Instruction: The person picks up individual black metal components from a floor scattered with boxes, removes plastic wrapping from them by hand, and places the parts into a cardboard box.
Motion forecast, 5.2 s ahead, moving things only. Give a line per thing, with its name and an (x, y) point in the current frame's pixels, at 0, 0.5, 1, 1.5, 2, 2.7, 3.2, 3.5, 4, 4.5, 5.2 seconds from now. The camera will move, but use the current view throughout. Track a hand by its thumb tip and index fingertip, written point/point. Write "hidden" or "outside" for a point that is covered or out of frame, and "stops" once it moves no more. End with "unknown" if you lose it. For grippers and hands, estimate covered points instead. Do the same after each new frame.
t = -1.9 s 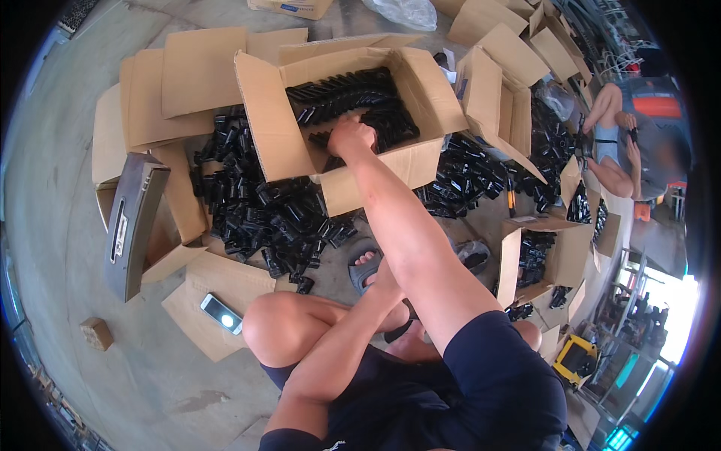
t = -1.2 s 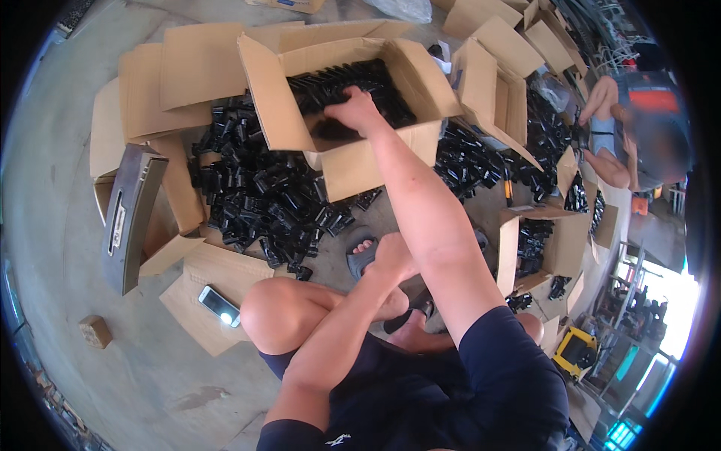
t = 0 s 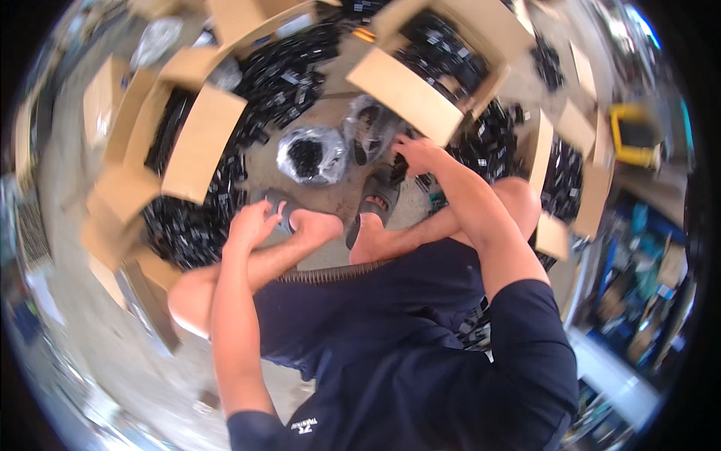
black metal pipe joint: (399, 165) (395, 143) (349, 137) (219, 100) (296, 92) (302, 73) (347, 130) (213, 92) hidden hidden hidden
nearly empty open cardboard box: (250, 16) (250, 16) (250, 16) (250, 16) (250, 16) (250, 16) (250, 16) (250, 16) outside (253, 8) (280, 2)
left hand: (278, 218)/(269, 209) (307, 110)/(308, 101) (330, 109)/(324, 107) (217, 87)/(234, 80) (292, 84)/(298, 93) (303, 77)/(303, 79) (351, 154)/(330, 137) (219, 100)/(201, 92) (211, 140)/(206, 140) stops
right hand: (412, 176)/(396, 154) (390, 167)/(389, 166) (369, 145)/(368, 137) (327, 54)/(325, 58) (455, 83)/(458, 87) (398, 95)/(402, 91) (401, 167)/(407, 163) (384, 129)/(391, 122) (260, 15)/(279, 5) (187, 83)/(203, 65) (258, 38)/(258, 31)

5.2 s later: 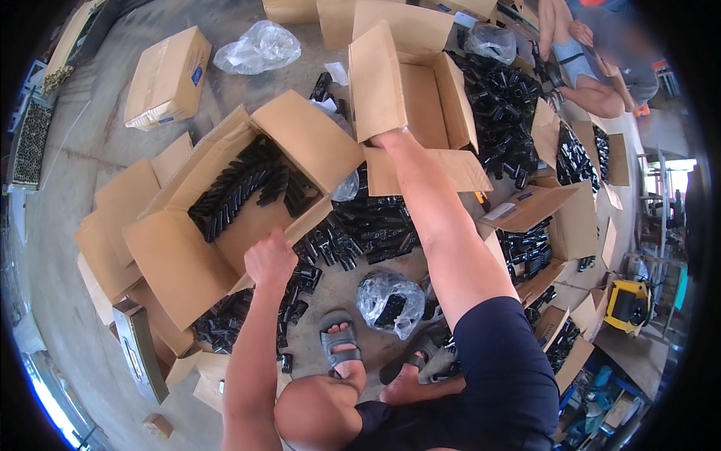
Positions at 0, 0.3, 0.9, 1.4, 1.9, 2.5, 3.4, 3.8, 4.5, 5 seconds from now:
black metal pipe joint: hidden hidden hidden (434, 267) (434, 347) (438, 341) (454, 348) (460, 362) (477, 355) (482, 359)
nearly empty open cardboard box: (415, 99) (415, 100) (429, 128) stops
left hand: (289, 244)/(279, 238) (287, 244)/(278, 238) (282, 237)/(271, 222) (322, 304)/(314, 275) (445, 343)/(443, 333) (457, 338)/(453, 332) (458, 361)/(454, 348) (471, 356)/(462, 366) (472, 364)/(471, 344) (470, 371)/(474, 349)
right hand: (372, 127)/(372, 116) (383, 129)/(385, 114) (422, 273)/(430, 254) (440, 271)/(440, 261) (462, 352)/(456, 340) (443, 336)/(442, 334) (466, 358)/(465, 347) (472, 363)/(478, 341) (479, 363)/(493, 333) (483, 371)/(494, 342)

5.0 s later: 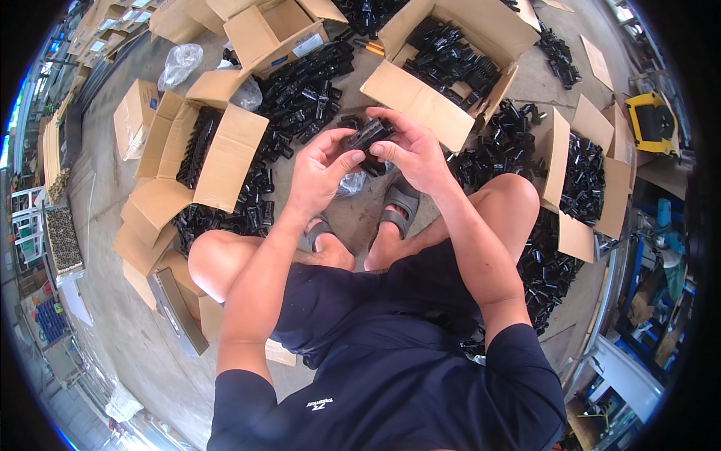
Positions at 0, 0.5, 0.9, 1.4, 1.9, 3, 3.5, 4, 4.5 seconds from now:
black metal pipe joint: (368, 138) (370, 145) (366, 146) (283, 138) (291, 141) (284, 156) (290, 159) (286, 158) (295, 153)
left hand: (360, 154)/(358, 135) (362, 162)/(360, 139) (359, 163)/(355, 141) (287, 149)/(278, 139) (295, 151)/(280, 138) (292, 167)/(275, 152) (294, 169)/(279, 154) (292, 171)/(276, 155) (294, 168)/(290, 147)
right hand: (373, 148)/(371, 115) (373, 158)/(372, 123) (372, 156)/(368, 124) (340, 171)/(345, 168) (339, 181)/(335, 173) (294, 158)/(286, 152) (301, 160)/(297, 155) (298, 158)/(286, 144) (302, 156)/(300, 138)

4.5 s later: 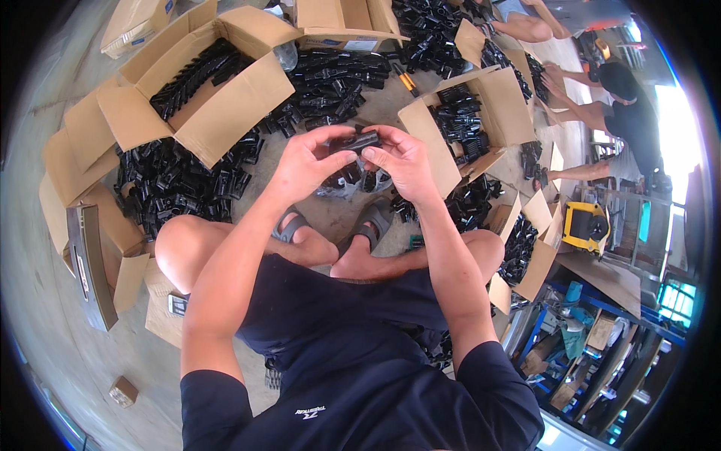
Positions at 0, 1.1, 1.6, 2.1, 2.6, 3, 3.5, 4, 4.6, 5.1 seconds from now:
black metal pipe joint: (357, 143) (337, 131) (357, 122) (398, 130) (428, 147) (424, 144) (421, 136) (409, 126) (427, 124) (426, 119)
left hand: (352, 157)/(354, 135) (327, 134)/(326, 124) (348, 113)/(348, 106) (391, 122)/(388, 115) (420, 138)/(419, 131) (418, 137)/(414, 128) (419, 134)/(413, 122) (411, 135)/(407, 120) (423, 131)/(424, 123) (418, 121)/(416, 116)
right hand: (365, 151)/(364, 131) (364, 181)/(365, 179) (372, 167)/(372, 167) (442, 148)/(433, 145) (455, 156)/(450, 148) (442, 151)/(438, 142) (428, 138)/(422, 136) (416, 137)/(411, 136) (425, 136)/(420, 133) (427, 131)/(421, 130)

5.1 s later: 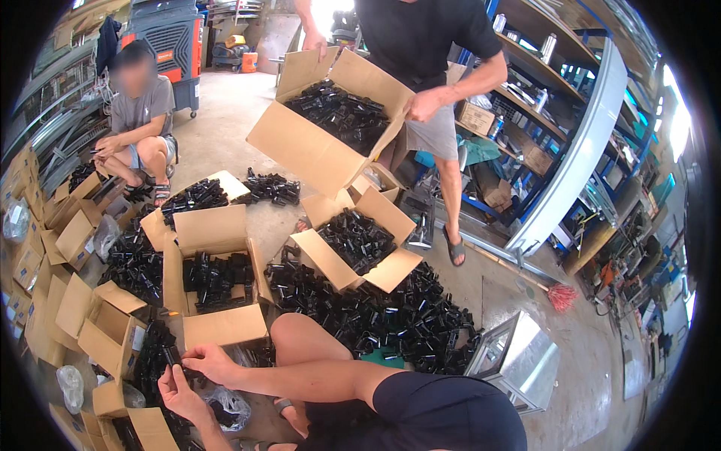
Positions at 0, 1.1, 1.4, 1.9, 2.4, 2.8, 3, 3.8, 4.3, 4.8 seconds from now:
black metal pipe joint: (175, 359) (169, 367) (174, 367) (171, 367) (167, 367) (172, 368) (173, 371) (178, 374) (178, 371) (182, 380)
left hand: (173, 369)/(171, 366) (179, 376)/(176, 376) (181, 376)/(179, 376) (179, 378)/(176, 379) (179, 379)/(176, 378) (181, 380)/(178, 380) (175, 383)/(174, 380) (177, 388)/(174, 383) (176, 386)/(174, 383) (176, 386)/(181, 388)
right hand: (184, 361)/(184, 363) (189, 372)/(194, 371) (192, 374)/(196, 371) (190, 374)/(194, 373) (189, 376)/(193, 373) (192, 376)/(196, 374) (192, 377)/(195, 375) (193, 378)/(196, 374) (193, 378)/(196, 375) (218, 410)/(193, 398)

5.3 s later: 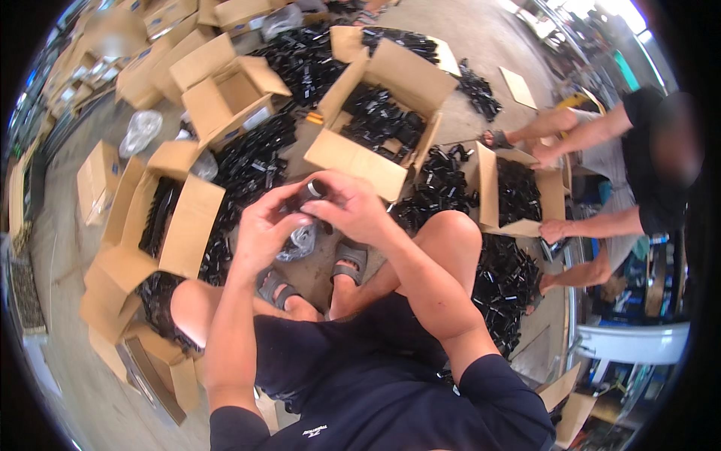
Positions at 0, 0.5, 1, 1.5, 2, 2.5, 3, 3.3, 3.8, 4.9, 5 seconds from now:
black metal pipe joint: (306, 195) (318, 196) (319, 196) (252, 175) (241, 177) (251, 183) (262, 190) (262, 190) (257, 189) (280, 192) (279, 193)
left hand: (308, 214)/(307, 186) (312, 218)/(310, 191) (318, 209)/(316, 191) (253, 182)/(251, 177) (249, 184)/(239, 180) (257, 191)/(241, 181) (267, 200)/(251, 188) (267, 200)/(252, 189) (266, 200)/(250, 187) (276, 202)/(271, 187) (275, 203)/(270, 188)
right hand: (312, 209)/(311, 187) (318, 208)/(317, 186) (320, 200)/(319, 183) (304, 212)/(307, 209) (284, 241)/(290, 239) (304, 229)/(306, 227) (305, 188)/(302, 191) (284, 184)/(281, 182) (262, 194)/(256, 188) (279, 193)/(282, 180) (279, 192)/(282, 180)

